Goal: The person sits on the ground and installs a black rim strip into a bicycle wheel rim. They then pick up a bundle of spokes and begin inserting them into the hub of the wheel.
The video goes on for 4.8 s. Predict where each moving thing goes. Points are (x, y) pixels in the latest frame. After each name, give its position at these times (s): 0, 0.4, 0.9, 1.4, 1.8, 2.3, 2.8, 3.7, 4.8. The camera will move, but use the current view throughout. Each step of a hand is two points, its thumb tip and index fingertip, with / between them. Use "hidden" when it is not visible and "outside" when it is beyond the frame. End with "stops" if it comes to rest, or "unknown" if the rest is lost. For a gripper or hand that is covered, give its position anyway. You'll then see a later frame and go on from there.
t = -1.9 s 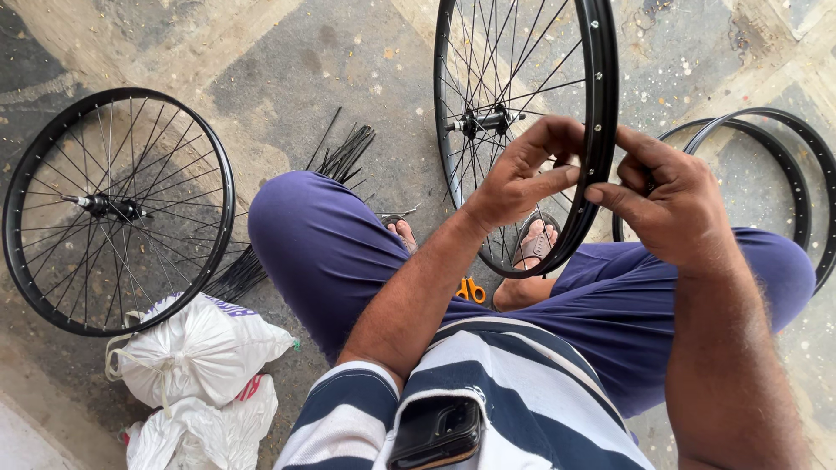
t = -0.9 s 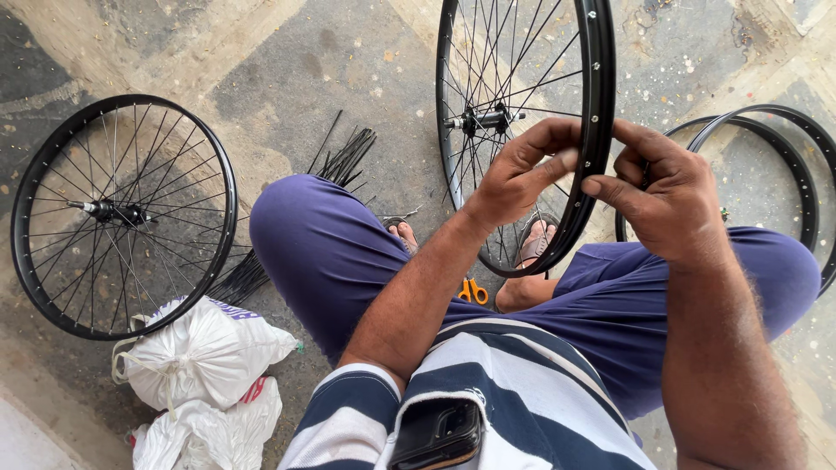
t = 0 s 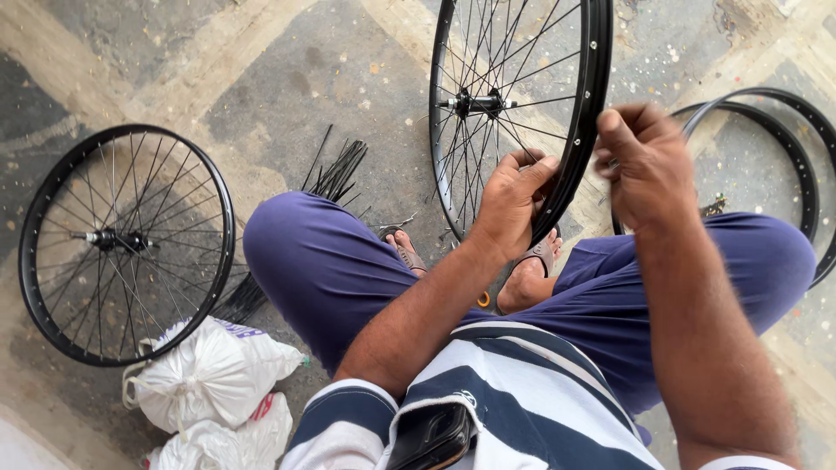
right hand: (606, 120)/(605, 122) (577, 243)/(566, 234) (603, 220)/(602, 213) (582, 197)/(589, 190) (629, 193)/(634, 189) (578, 193)/(582, 184) (572, 187)/(578, 179) (583, 177)/(596, 167) (567, 61)/(595, 79)

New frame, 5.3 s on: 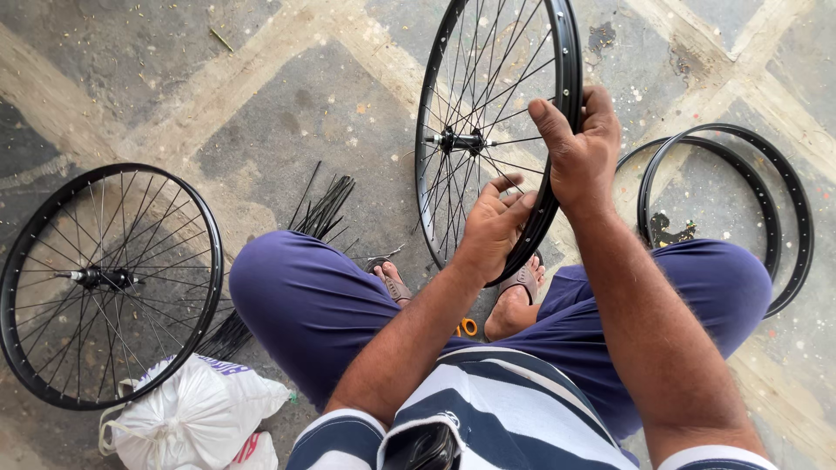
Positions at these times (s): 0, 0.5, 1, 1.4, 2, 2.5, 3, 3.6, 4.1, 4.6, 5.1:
black spoked bicycle wheel: (483, 138) (485, 140) (475, 143) (476, 127) (480, 132) (489, 133) (482, 126) (467, 139) (466, 143) (460, 146) (459, 148)
left hand: (525, 198)/(519, 180) (522, 197)/(515, 181) (436, 193)/(430, 193) (469, 196)/(466, 188) (465, 191)/(467, 191) (487, 199)/(472, 209) (497, 206)/(475, 186) (499, 175)/(500, 173) (499, 180)/(496, 174) (495, 184)/(493, 176) (494, 186)/(493, 178)
right hand: (536, 104)/(559, 112) (529, 106)/(555, 111) (518, 109)/(549, 112) (513, 102)/(537, 101) (513, 91)/(537, 98) (524, 102)/(549, 102) (528, 78)/(557, 93) (551, 219)/(544, 208) (566, 218)/(567, 217) (552, 213)/(544, 202) (516, 205)/(518, 197)

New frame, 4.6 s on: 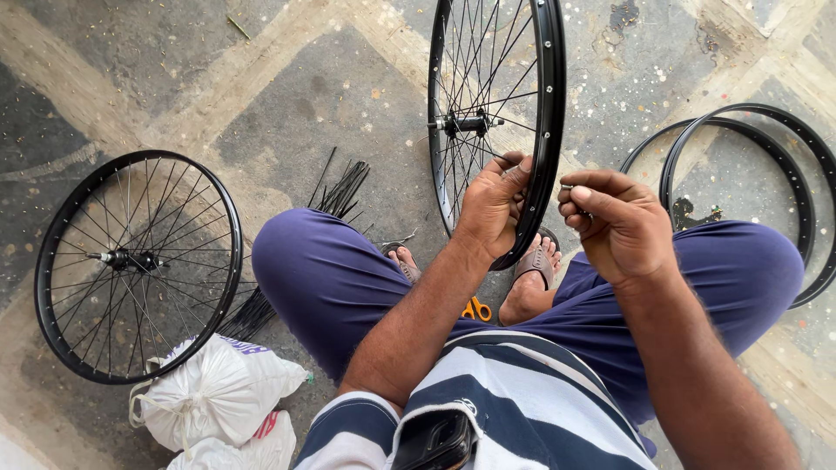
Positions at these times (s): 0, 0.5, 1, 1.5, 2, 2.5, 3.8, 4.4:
black spoked bicycle wheel: (486, 124) (485, 124) (486, 126) (493, 122) (500, 121) (494, 125) (490, 124) (501, 133)
left hand: (523, 162)/(521, 155) (522, 164)/(520, 157) (524, 167)/(520, 155) (527, 167)/(524, 146) (528, 168)/(525, 146) (526, 168)/(521, 149) (494, 177)/(487, 175) (533, 183)/(538, 181)
right hand: (583, 191)/(574, 180) (545, 182)/(547, 174) (597, 176)/(595, 182) (575, 230)/(567, 223) (566, 238)/(560, 234) (575, 232)/(566, 225) (545, 69)/(555, 83) (604, 160)/(608, 153)

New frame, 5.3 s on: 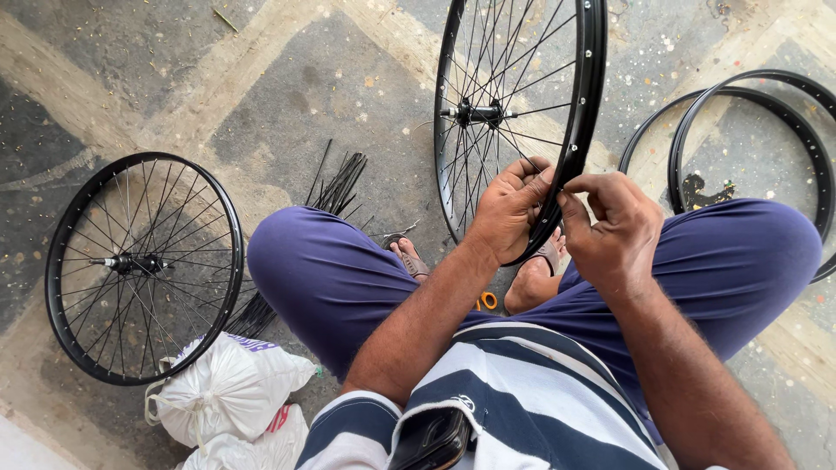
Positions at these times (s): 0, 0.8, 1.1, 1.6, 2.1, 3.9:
black spoked bicycle wheel: (504, 115) (510, 117) (500, 123) (445, 134) (466, 124) (441, 98)
left hand: (545, 170)/(550, 163) (546, 176)/(549, 160) (541, 179)/(543, 161) (533, 176)/(531, 161) (526, 172)/(526, 155) (471, 134)/(496, 152)
right hand: (563, 192)/(566, 186) (586, 195)/(602, 183) (798, 212)/(804, 216) (579, 276)/(582, 274) (540, 216)/(539, 211) (773, 75)/(820, 50)

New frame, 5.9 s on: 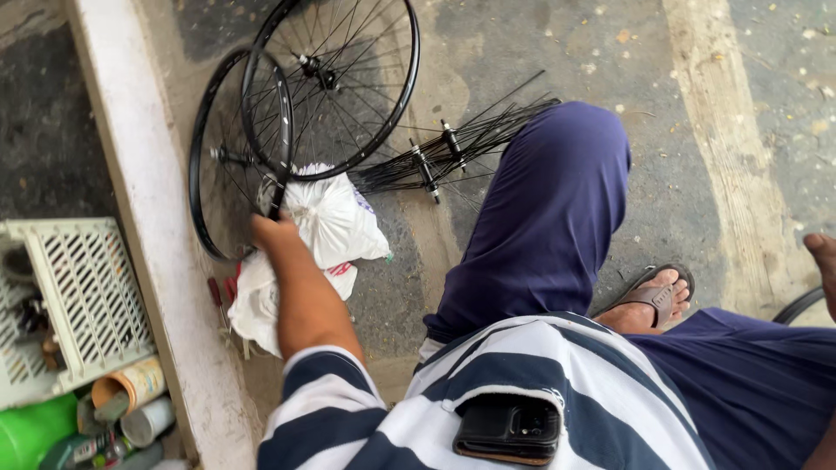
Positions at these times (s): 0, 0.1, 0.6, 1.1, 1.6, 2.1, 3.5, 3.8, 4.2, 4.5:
black spoked bicycle wheel: (240, 157) (247, 165) (290, 151) stops
left hand: (242, 209)/(260, 213) (267, 211)/(284, 214) (394, 190)/(359, 185) (593, 208)/(571, 187) (605, 191)/(583, 185) (490, 147)/(483, 155) (543, 69)/(534, 55) (834, 119)/outside outside outside

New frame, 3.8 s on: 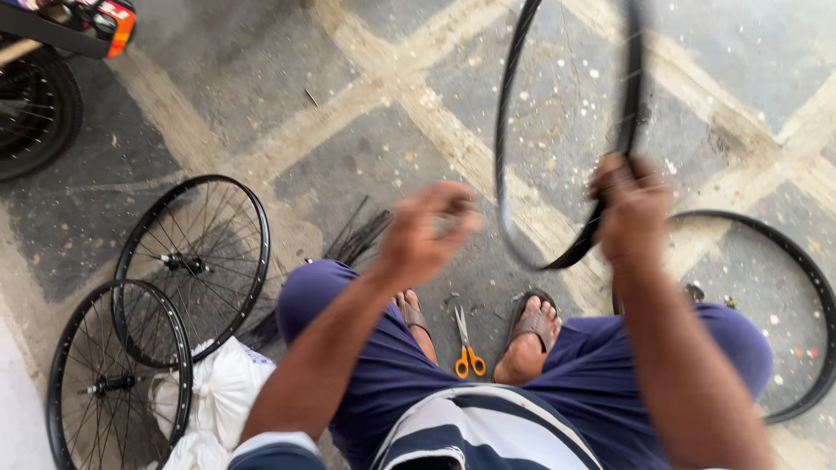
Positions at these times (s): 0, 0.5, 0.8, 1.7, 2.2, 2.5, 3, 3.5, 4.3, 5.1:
bare black bicycle rim: (570, 124) (484, 154) (481, 161) (471, 174) (468, 166) (469, 168) (466, 168) (466, 163) (499, 179) (464, 209)
left hand: (469, 220)/(467, 203) (503, 225)/(505, 197) (501, 221)/(502, 205) (503, 232)/(498, 205) (497, 230)/(492, 199) (494, 230)/(488, 199) (492, 231)/(486, 199) (489, 228)/(484, 204) (527, 262)/(514, 259) (429, 312)/(429, 302)
right hand: (610, 159)/(607, 168) (528, 191)/(515, 182) (465, 320)/(467, 293) (465, 322)/(470, 303) (465, 323)/(467, 299) (454, 314)/(454, 308) (450, 315)/(457, 310) (452, 311)/(459, 306) (620, 222)/(624, 215) (575, 227)/(572, 230)

